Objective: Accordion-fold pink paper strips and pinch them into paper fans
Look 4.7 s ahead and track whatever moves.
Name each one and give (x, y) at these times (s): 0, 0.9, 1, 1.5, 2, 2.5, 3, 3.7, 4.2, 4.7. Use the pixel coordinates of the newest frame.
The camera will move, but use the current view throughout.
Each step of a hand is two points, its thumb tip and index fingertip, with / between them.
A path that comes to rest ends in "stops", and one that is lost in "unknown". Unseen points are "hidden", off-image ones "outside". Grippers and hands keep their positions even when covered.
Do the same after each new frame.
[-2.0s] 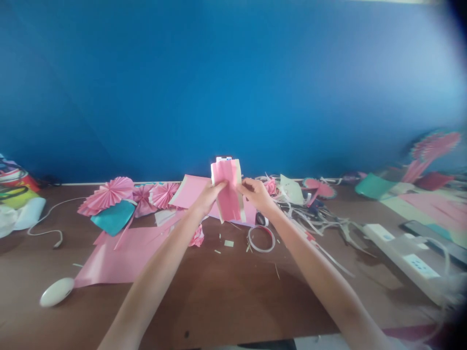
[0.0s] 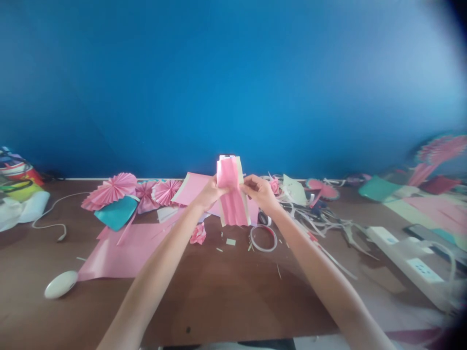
pleated pink paper strip with cream edges: (232, 190) (230, 191) (231, 192) (234, 194) (231, 199) (231, 199) (233, 200) (236, 198) (238, 199) (241, 189)
left hand: (237, 190)/(234, 173) (230, 176)/(231, 174) (231, 175)/(234, 176) (232, 177)/(236, 176) (232, 177)/(234, 179) (234, 176)/(239, 185) unknown
right hand: (240, 186)/(242, 187) (236, 188)/(241, 191) (237, 188)/(240, 187) (241, 183)/(242, 190) (233, 189)/(236, 194) (231, 190)/(236, 193) (233, 191)/(240, 194) (241, 189)/(240, 185) (245, 190)/(240, 186) (245, 185)/(248, 180)

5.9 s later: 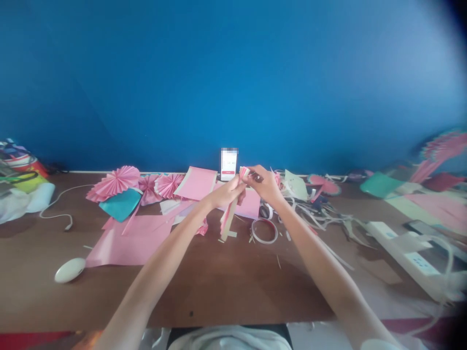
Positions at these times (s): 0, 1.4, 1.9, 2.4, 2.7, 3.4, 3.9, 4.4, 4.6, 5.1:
pleated pink paper strip with cream edges: (234, 201) (248, 179) (242, 192) (242, 185) (240, 180) (240, 176) (242, 173) (238, 177) (239, 177) (239, 181)
left hand: (249, 185)/(251, 184) (237, 194)/(240, 197) (245, 189)/(249, 194) (244, 187)/(241, 191) (242, 182)/(239, 185) (240, 179)/(238, 182) (244, 180)/(242, 182) (237, 175)/(236, 180) (237, 177)/(237, 181) (238, 180)/(237, 182)
right hand: (243, 179)/(244, 170) (259, 166)/(260, 171) (247, 177)/(248, 180) (248, 176)/(248, 175) (253, 173)/(254, 170) (249, 180)/(253, 169) (244, 180)/(243, 169) (243, 185)/(240, 165) (244, 187)/(239, 167) (246, 185)/(241, 170)

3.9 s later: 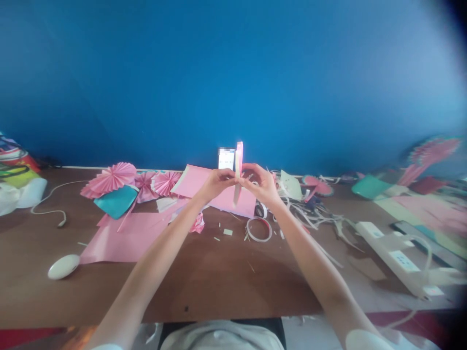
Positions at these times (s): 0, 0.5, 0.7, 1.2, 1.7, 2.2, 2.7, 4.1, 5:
pleated pink paper strip with cream edges: (239, 173) (235, 176) (236, 177) (236, 180) (240, 184) (243, 186) (235, 185) (241, 182) (237, 173)
left hand: (241, 180)/(239, 182) (234, 175)/(233, 180) (234, 177)/(234, 180) (235, 179)/(234, 182) (235, 179)/(233, 182) (238, 175)/(238, 174) (236, 170)/(234, 172) (240, 192)/(243, 188) (233, 177)/(232, 164)
right hand: (241, 180)/(240, 169) (240, 185)/(238, 165) (241, 187)/(237, 167) (242, 185)/(238, 170) (242, 182)/(240, 179) (244, 177)/(240, 178) (240, 181)/(239, 172) (243, 184)/(241, 178) (245, 180)/(247, 173)

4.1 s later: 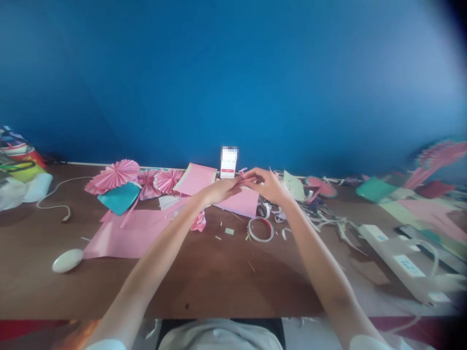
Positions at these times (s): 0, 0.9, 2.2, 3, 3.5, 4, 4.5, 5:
pleated pink paper strip with cream edges: (244, 181) (240, 172) (251, 177) (241, 177) (244, 176) (245, 173) (245, 167) (234, 167)
left hand: (242, 191)/(245, 187) (235, 176)/(235, 163) (246, 188)/(248, 183) (236, 170)/(240, 178) (243, 176)/(245, 184) (245, 177)/(246, 185) (243, 176)/(245, 179) (238, 178)/(244, 177)
right hand: (245, 183)/(244, 178) (248, 179)/(250, 173) (254, 170)/(261, 165) (245, 177)/(252, 163) (244, 177)/(250, 166) (246, 175)/(259, 157) (246, 176)/(244, 171) (244, 178)/(239, 173)

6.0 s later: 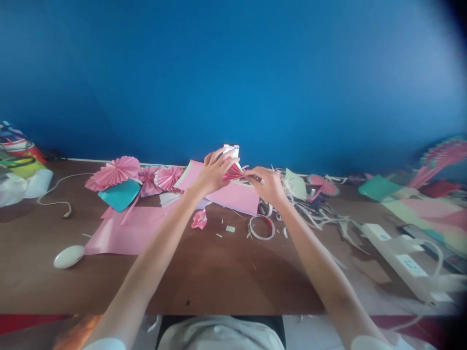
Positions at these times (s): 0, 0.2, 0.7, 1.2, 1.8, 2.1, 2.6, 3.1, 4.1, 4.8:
pleated pink paper strip with cream edges: (236, 172) (238, 177) (242, 175) (248, 178) (249, 180) (247, 181) (250, 173) (242, 196) (244, 200) (244, 200)
pink paper sheet with cream edges: (193, 176) (193, 176) (193, 176) (193, 176) (193, 176) (193, 176) (193, 176) (201, 176) (247, 169) (246, 167)
left hand: (233, 180)/(238, 162) (234, 182)/(236, 177) (233, 182)/(240, 182) (246, 183)/(247, 182) (245, 185)/(245, 188) (246, 185)/(245, 190) (209, 193)/(207, 174) (204, 195)/(208, 184) (214, 151)/(209, 160) (213, 152)/(210, 157)
right hand: (249, 176)/(243, 177) (248, 177)/(242, 178) (249, 175)/(245, 174) (249, 177)/(247, 179) (250, 179)/(248, 184) (249, 183)/(245, 185) (256, 173)/(254, 176) (248, 187)/(253, 195) (239, 187)/(240, 170) (261, 165)/(254, 159)

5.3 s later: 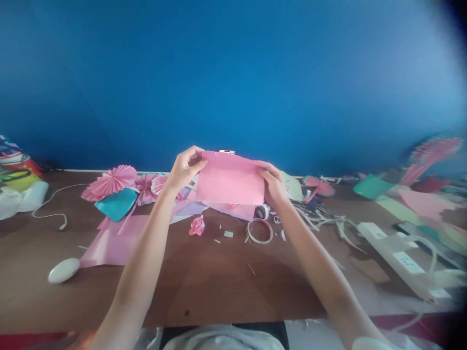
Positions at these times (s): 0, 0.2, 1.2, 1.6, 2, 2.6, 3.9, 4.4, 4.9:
pink paper sheet with cream edges: (230, 179) (234, 191) (229, 192) (228, 186) (227, 190) (230, 204) (234, 205) (238, 199) (231, 197)
left hand: (208, 161)/(208, 157) (210, 170)/(215, 164) (231, 191)/(236, 176) (223, 173)/(230, 172) (228, 174)/(232, 172) (234, 188)/(237, 188) (238, 181)/(240, 185) (240, 178)/(243, 185) (237, 177)/(241, 183)
right hand: (259, 170)/(251, 162) (257, 175)/(247, 172) (249, 181)/(240, 180) (250, 176)/(243, 175) (248, 175)/(244, 169) (244, 182)/(242, 182) (245, 184)/(242, 178) (247, 179)/(243, 177) (241, 179)/(238, 178)

